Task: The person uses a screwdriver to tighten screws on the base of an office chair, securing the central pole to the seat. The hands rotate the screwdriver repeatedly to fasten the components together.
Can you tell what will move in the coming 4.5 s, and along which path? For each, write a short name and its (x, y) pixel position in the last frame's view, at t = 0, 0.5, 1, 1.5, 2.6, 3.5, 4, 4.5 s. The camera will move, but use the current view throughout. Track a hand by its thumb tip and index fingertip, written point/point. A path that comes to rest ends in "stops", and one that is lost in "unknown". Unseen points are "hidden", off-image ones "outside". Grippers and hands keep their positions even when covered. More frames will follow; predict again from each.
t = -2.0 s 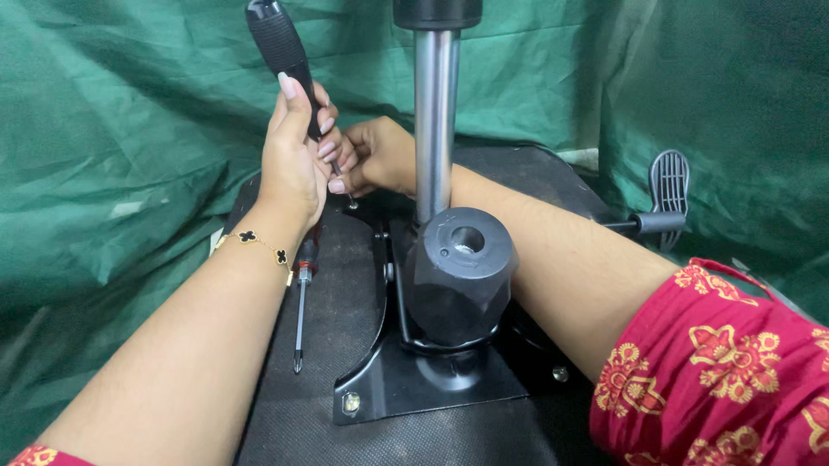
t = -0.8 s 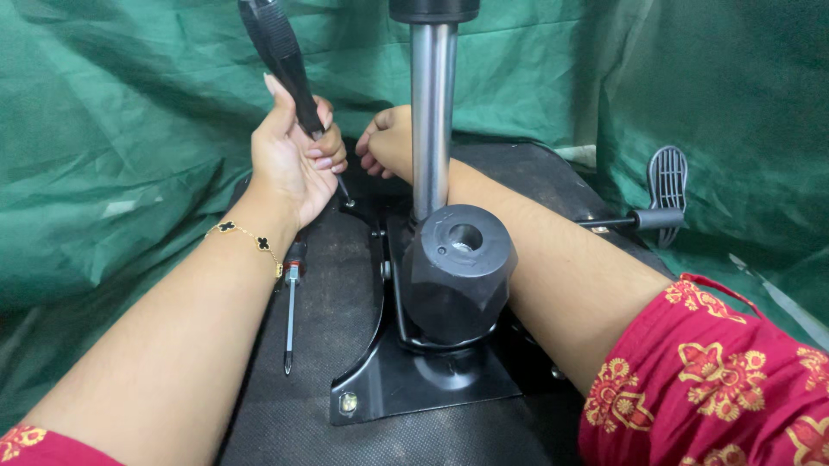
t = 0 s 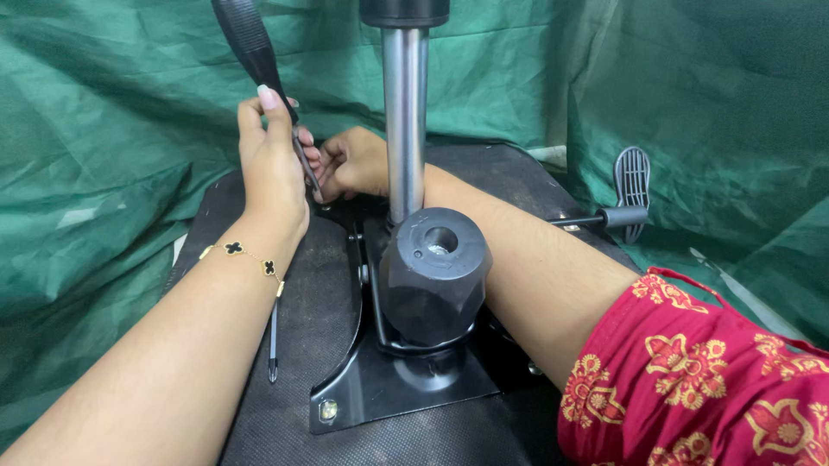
large black-handled screwdriver: (267, 78) (244, 86) (258, 85) (302, 80) (253, 86) (275, 79) (302, 80) (281, 81)
left hand: (262, 89)/(289, 108) (227, 103)/(276, 114) (236, 94)/(290, 121) (277, 89)/(322, 126) (232, 95)/(282, 104) (261, 100)/(304, 116) (286, 107)/(326, 123) (260, 102)/(309, 124)
right hand: (323, 195)/(318, 180) (340, 152)/(330, 159) (342, 155)/(331, 163) (329, 158)/(331, 166) (319, 195)/(311, 183) (323, 201)/(328, 190) (327, 198)/(327, 185) (341, 187)/(331, 188)

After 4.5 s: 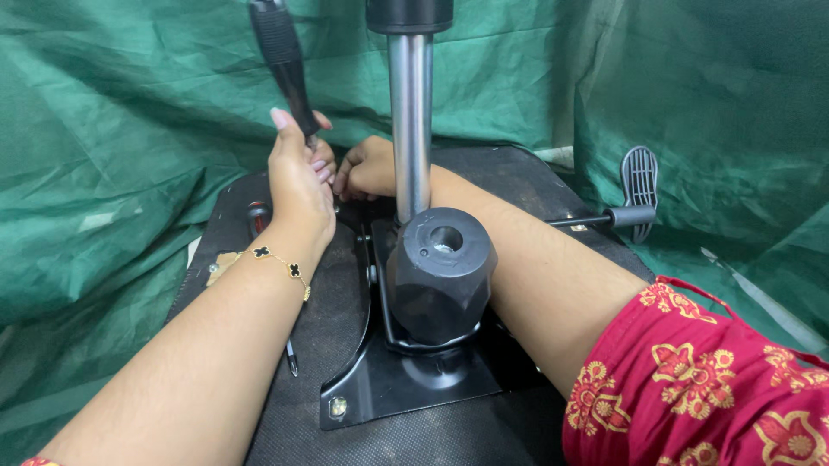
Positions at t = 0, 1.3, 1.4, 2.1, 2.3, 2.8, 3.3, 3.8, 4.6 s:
large black-handled screwdriver: (293, 85) (266, 88) (268, 85) (285, 87) (284, 85) (276, 84) (273, 84) (271, 86) (284, 88)
left hand: (272, 107)/(319, 127) (262, 98)/(299, 115) (261, 101)/(304, 119) (261, 111)/(312, 124) (278, 106)/(303, 116) (257, 95)/(308, 115) (261, 93)/(305, 110) (254, 96)/(298, 116) (264, 90)/(310, 130)
right hand: (350, 189)/(341, 190) (341, 209)/(327, 191) (337, 207)/(331, 193) (341, 199)/(331, 189) stops

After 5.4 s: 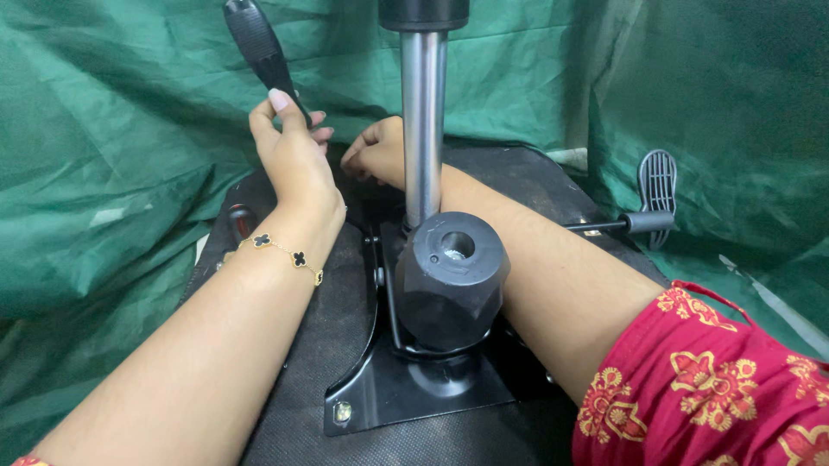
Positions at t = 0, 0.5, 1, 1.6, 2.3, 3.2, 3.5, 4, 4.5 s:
large black-handled screwdriver: (276, 80) (309, 75) (303, 82) (289, 81) (283, 84) (301, 75) (298, 80) (283, 87) (278, 82)
left hand: (276, 91)/(291, 98) (291, 83)/(332, 108) (284, 83)/(320, 113) (273, 83)/(314, 113) (262, 93)/(306, 114) (297, 80)/(308, 91) (276, 89)/(318, 107) (264, 91)/(309, 113) (251, 92)/(311, 113)
right hand: (349, 164)/(347, 166) (350, 163)/(353, 164) (347, 166)/(349, 166) (349, 172)/(349, 172) (351, 173)/(350, 171) (341, 183)/(343, 183) stops

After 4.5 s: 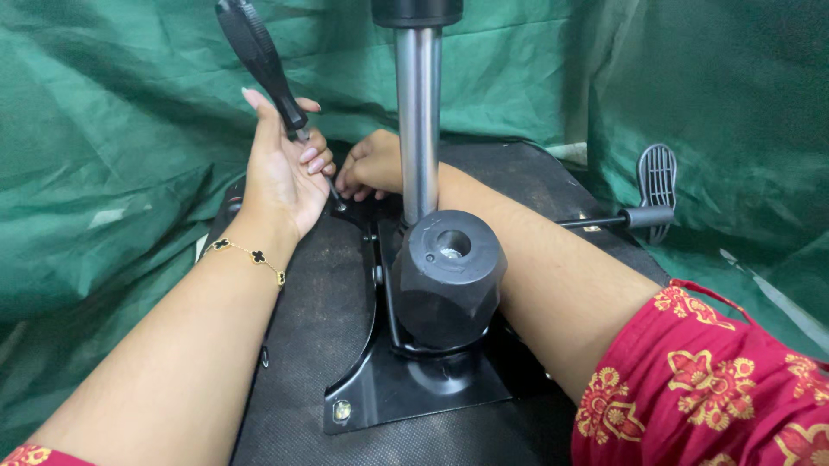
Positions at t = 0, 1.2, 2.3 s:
left hand: (247, 93)/(307, 114) (288, 87)/(311, 71) (252, 99)/(313, 125)
right hand: (342, 181)/(342, 186) (338, 201)/(334, 188) (343, 192)/(339, 189)

